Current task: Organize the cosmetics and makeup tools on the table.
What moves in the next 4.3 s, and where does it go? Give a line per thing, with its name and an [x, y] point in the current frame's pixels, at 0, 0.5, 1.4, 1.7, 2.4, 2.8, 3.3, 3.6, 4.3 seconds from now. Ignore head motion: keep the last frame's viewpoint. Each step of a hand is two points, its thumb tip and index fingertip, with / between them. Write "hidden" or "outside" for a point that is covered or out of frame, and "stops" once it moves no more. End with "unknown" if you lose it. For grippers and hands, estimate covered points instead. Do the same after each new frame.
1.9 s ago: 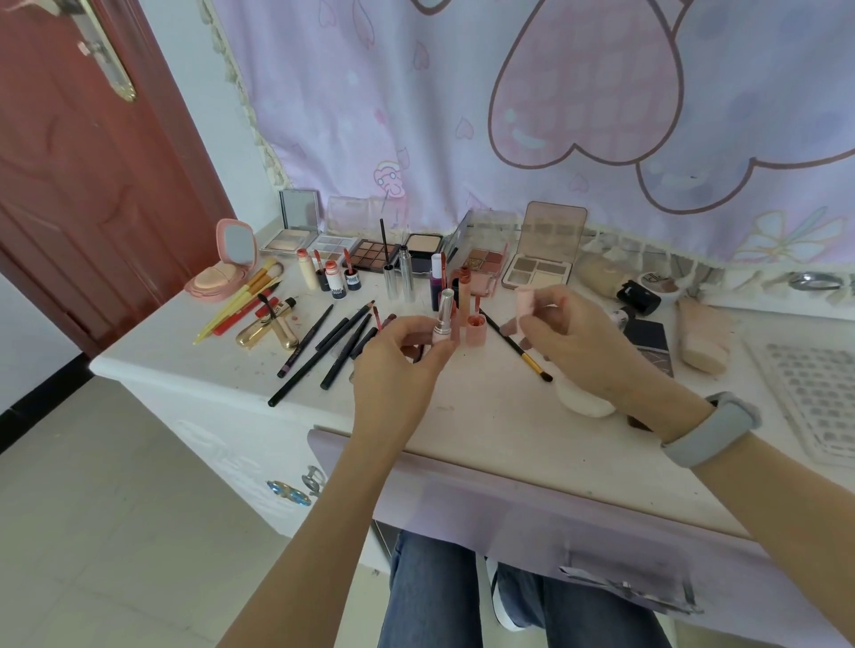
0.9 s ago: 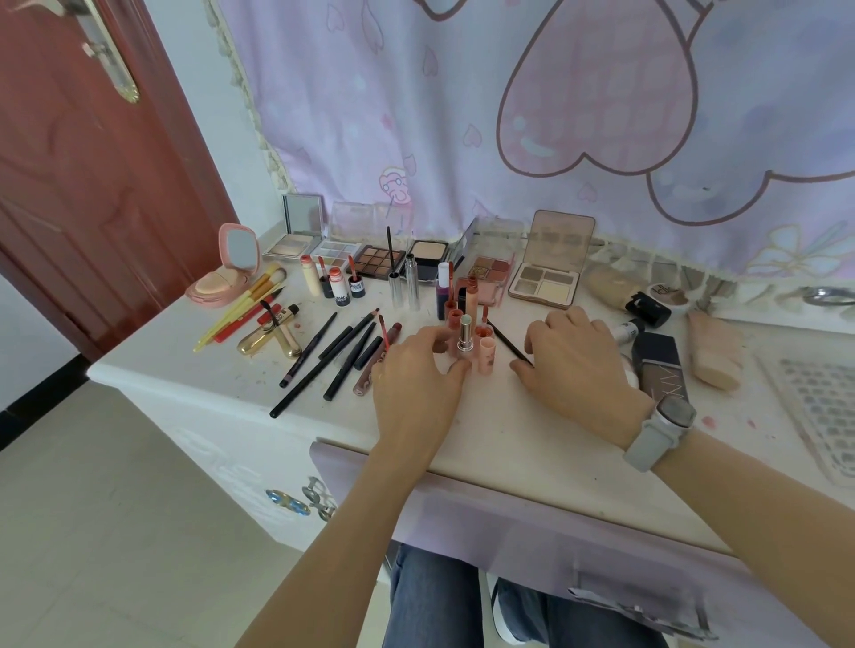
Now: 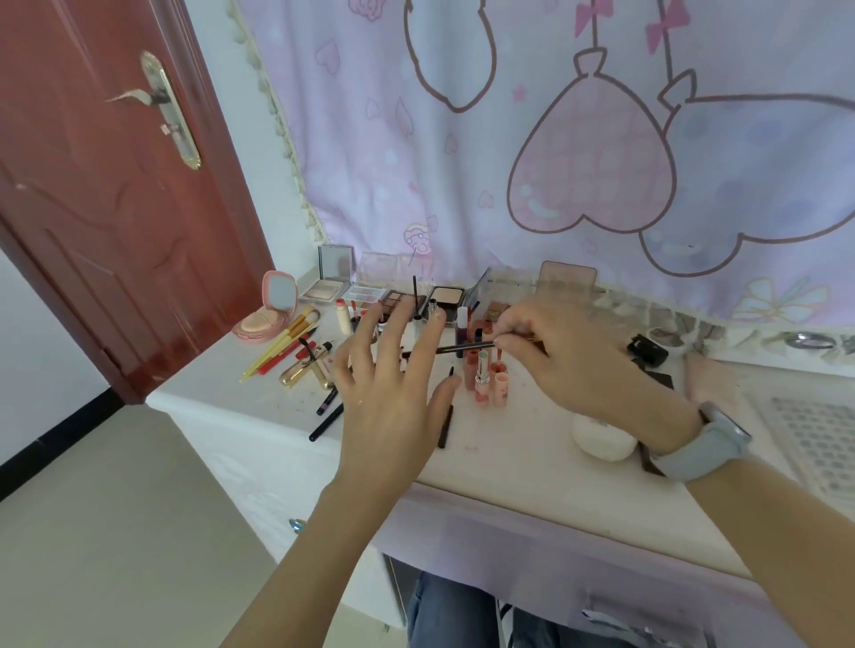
black and gold makeup brush: [470, 346] [191, 388] [255, 339] [266, 348] stops
small clear square compact: hidden [567, 388] [567, 388] [567, 388] [567, 388] [567, 388] [556, 360] [555, 406] [560, 362]
left hand: [447, 364]/[431, 317] [175, 447]/[194, 414] [237, 348]/[240, 357] [240, 350]/[248, 359] [305, 374]/[313, 360] [540, 432]/[543, 412] [551, 446]/[554, 421] [571, 453]/[536, 381] [551, 447]/[527, 397]
right hand: [495, 333]/[498, 344] [319, 401]/[309, 366] [251, 453]/[249, 390] [255, 455]/[249, 391] [376, 419]/[372, 425] [579, 370]/[575, 365] [543, 361]/[537, 332] [540, 397]/[538, 368] [585, 321]/[576, 329]

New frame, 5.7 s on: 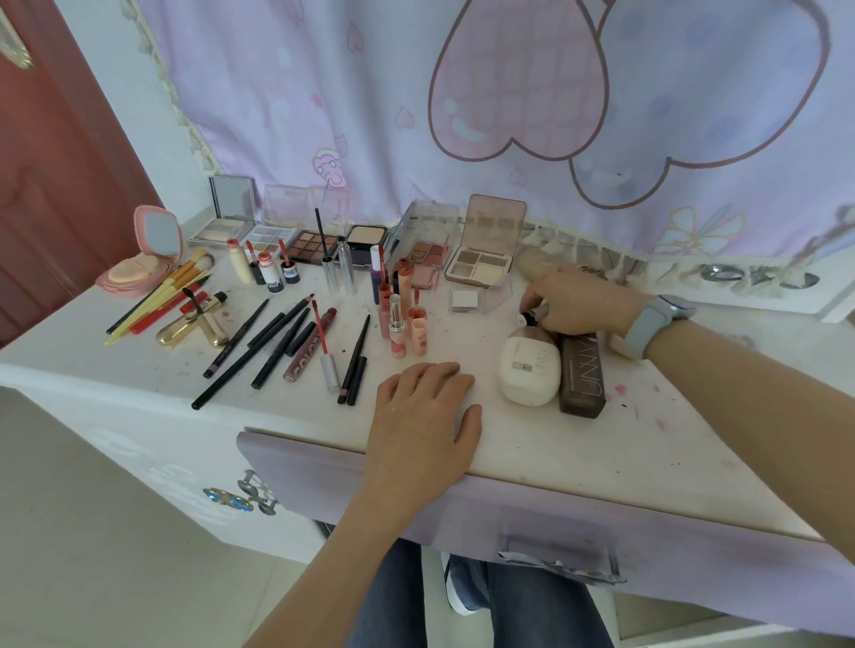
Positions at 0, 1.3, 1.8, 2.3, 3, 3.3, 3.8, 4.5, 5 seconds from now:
white lip tint bottle: [532, 317] [448, 388] [452, 386] [457, 383] [368, 358] [384, 353] stops
black lip tint cap with red wand: hidden [487, 377] [481, 379] [491, 370] [507, 326] [446, 339] [412, 364] [405, 363] [405, 363]
left hand: [470, 406]/[465, 381] [423, 373]/[440, 402] [425, 377]/[440, 406] [445, 379]/[462, 372] [378, 353]/[386, 335] [391, 358]/[383, 341] [386, 352]/[377, 334] [386, 372]/[374, 338] [503, 420]/[487, 392]
right hand: [540, 309]/[517, 302] [465, 384]/[469, 374] [476, 356]/[469, 369] [483, 361]/[461, 338] [497, 325]/[497, 325] [436, 346]/[440, 340] [408, 355]/[411, 344] [441, 369]/[430, 346] [505, 353]/[510, 313]

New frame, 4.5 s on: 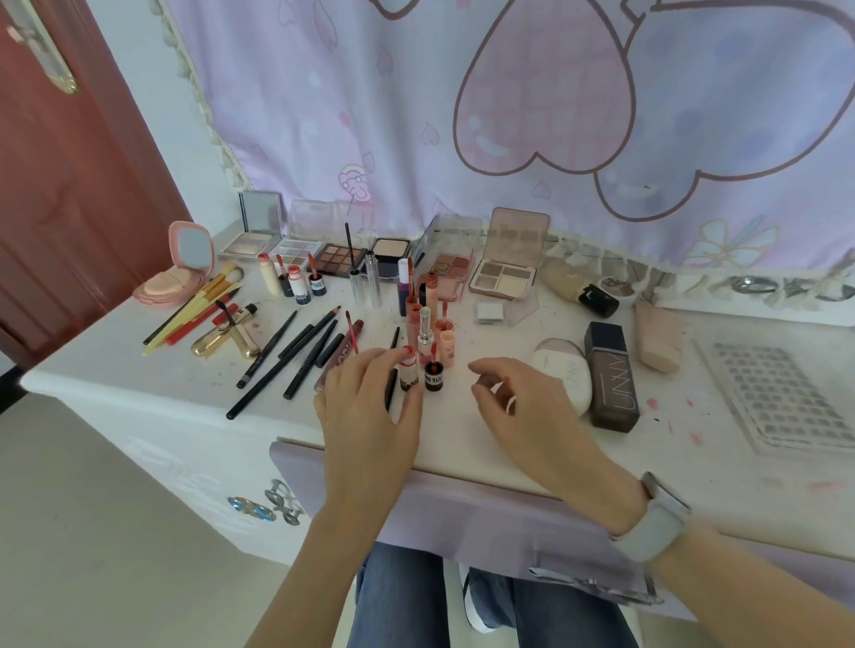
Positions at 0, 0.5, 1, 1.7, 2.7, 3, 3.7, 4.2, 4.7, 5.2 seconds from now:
white oval bottle: [565, 375] [565, 375] [568, 405] [546, 413] [546, 409] [544, 405] [537, 374] [523, 364] stops
curved rose gold cap: [558, 346] [558, 346] [572, 350] [552, 368] [556, 367] [597, 347] [573, 370] [543, 381] stops
brown rectangular NARS bottle: [613, 387] [613, 387] [613, 387] [613, 387] [613, 387] [613, 387] [613, 387] [622, 393] [628, 398] [727, 345]
left hand: [416, 384]/[404, 350] [535, 434]/[517, 405] [590, 446]/[521, 356] [568, 420]/[522, 365] [560, 421]/[509, 362] [552, 418]/[503, 363] [534, 410]/[499, 356] [503, 405]/[501, 373] [510, 409]/[514, 383] [584, 392]/[578, 330]
right hand: [471, 381]/[459, 359] [534, 365]/[537, 325] [539, 348]/[550, 339] [550, 374]/[536, 358] [550, 376]/[525, 336] [582, 361]/[575, 329] [556, 357]/[552, 334] [556, 410]/[549, 382] [571, 416]/[584, 382] [717, 321]/[719, 317]

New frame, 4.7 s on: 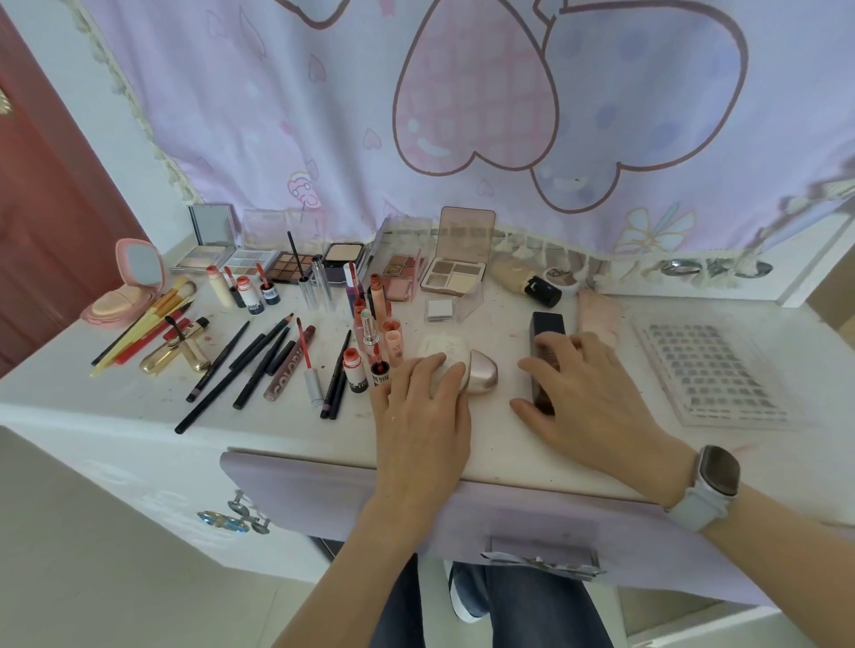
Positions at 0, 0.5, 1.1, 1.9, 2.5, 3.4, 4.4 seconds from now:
brown rectangular NARS bottle: [542, 382] [623, 327] [587, 361] [607, 319] [556, 317] [529, 310] [529, 310]
black square cap: [548, 325] [550, 326] [616, 328] [492, 360] [498, 329] stops
beige foundation bottle: [510, 274] [510, 274] [510, 274] [510, 274] [510, 274] [510, 274] [655, 276]
black foundation cap with stem: [542, 290] [542, 290] [542, 290] [542, 290] [542, 290] [551, 289] [726, 261]
left hand: [455, 401]/[457, 376] [519, 380]/[509, 321] [578, 391]/[547, 363] [516, 364]/[495, 309] [490, 330]/[498, 298] [526, 390]/[534, 363] [584, 419]/[584, 377]
right hand: [514, 403]/[527, 370] [635, 304]/[635, 300] [581, 308]/[578, 326] [571, 337]/[583, 305] [537, 329]/[542, 300] [552, 295]/[564, 281] [737, 251]/[725, 257]

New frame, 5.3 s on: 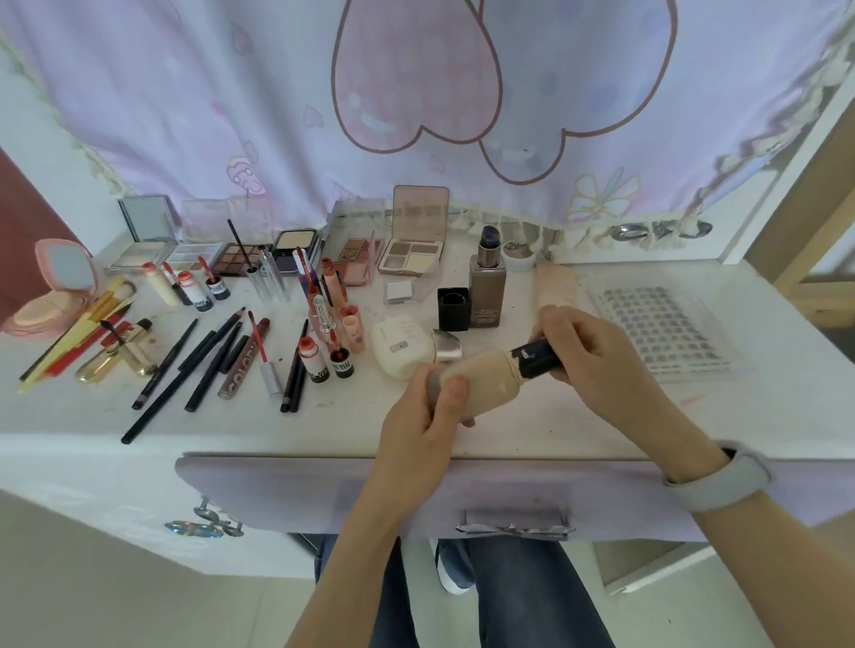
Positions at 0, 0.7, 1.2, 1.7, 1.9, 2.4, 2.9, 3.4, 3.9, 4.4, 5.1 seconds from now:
beige foundation bottle: [477, 382] [441, 365] [426, 361] [423, 360] [418, 357] [424, 360] [424, 360] [401, 349] [459, 337] [495, 352] [489, 328]
black foundation cap with stem: [538, 357] [491, 323] [473, 315] [463, 317] [492, 280] [486, 293] [499, 279] [573, 269] [561, 319] [553, 355] [534, 341]
left hand: [456, 375]/[469, 378] [412, 363]/[442, 364] [397, 359]/[428, 359] [397, 356]/[426, 358] [389, 355]/[422, 354] [396, 358]/[427, 359] [396, 357]/[427, 355] [404, 351]/[417, 340] [492, 359]/[466, 337] [520, 374]/[481, 335] [497, 336]/[469, 323]
right hand: [534, 311]/[527, 345] [490, 286]/[482, 307] [471, 266]/[467, 278] [455, 291]/[457, 301] [495, 266]/[478, 274] [491, 294]/[463, 288] [508, 279]/[478, 259] [578, 273]/[567, 248] [564, 333]/[549, 307] [543, 366]/[548, 340] [528, 349]/[530, 325]

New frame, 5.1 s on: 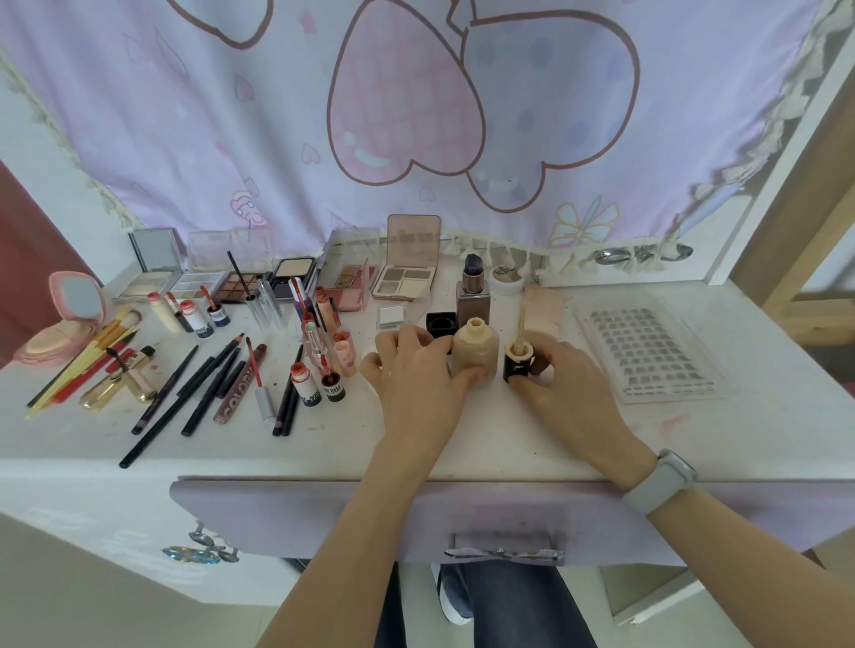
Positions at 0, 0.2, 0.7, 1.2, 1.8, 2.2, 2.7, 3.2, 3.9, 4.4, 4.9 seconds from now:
flat peach bottle: [541, 310] [541, 310] [541, 310] [553, 306] [544, 433] [467, 433] [445, 425] [447, 422] [452, 420] stops
small peach cap: hidden hidden hidden hidden [593, 407] [536, 403] [515, 415] [512, 413] [514, 402] [512, 407] [514, 382]
left hand: [482, 359]/[456, 346] [477, 357]/[450, 337] [476, 422]/[473, 405] [476, 436]/[479, 421] [554, 473]/[529, 377] [467, 420]/[458, 426] [428, 404]/[416, 389] [440, 456]/[442, 433] [431, 439]/[445, 418] stops
right hand: [513, 371]/[516, 347] [503, 369]/[507, 349] [538, 336]/[523, 303] [569, 300]/[570, 282] [591, 369]/[580, 380] [529, 384]/[520, 384] [513, 436]/[514, 418] [521, 430]/[515, 415] [529, 408]/[518, 396] [536, 411]/[518, 402] [529, 411]/[507, 388]

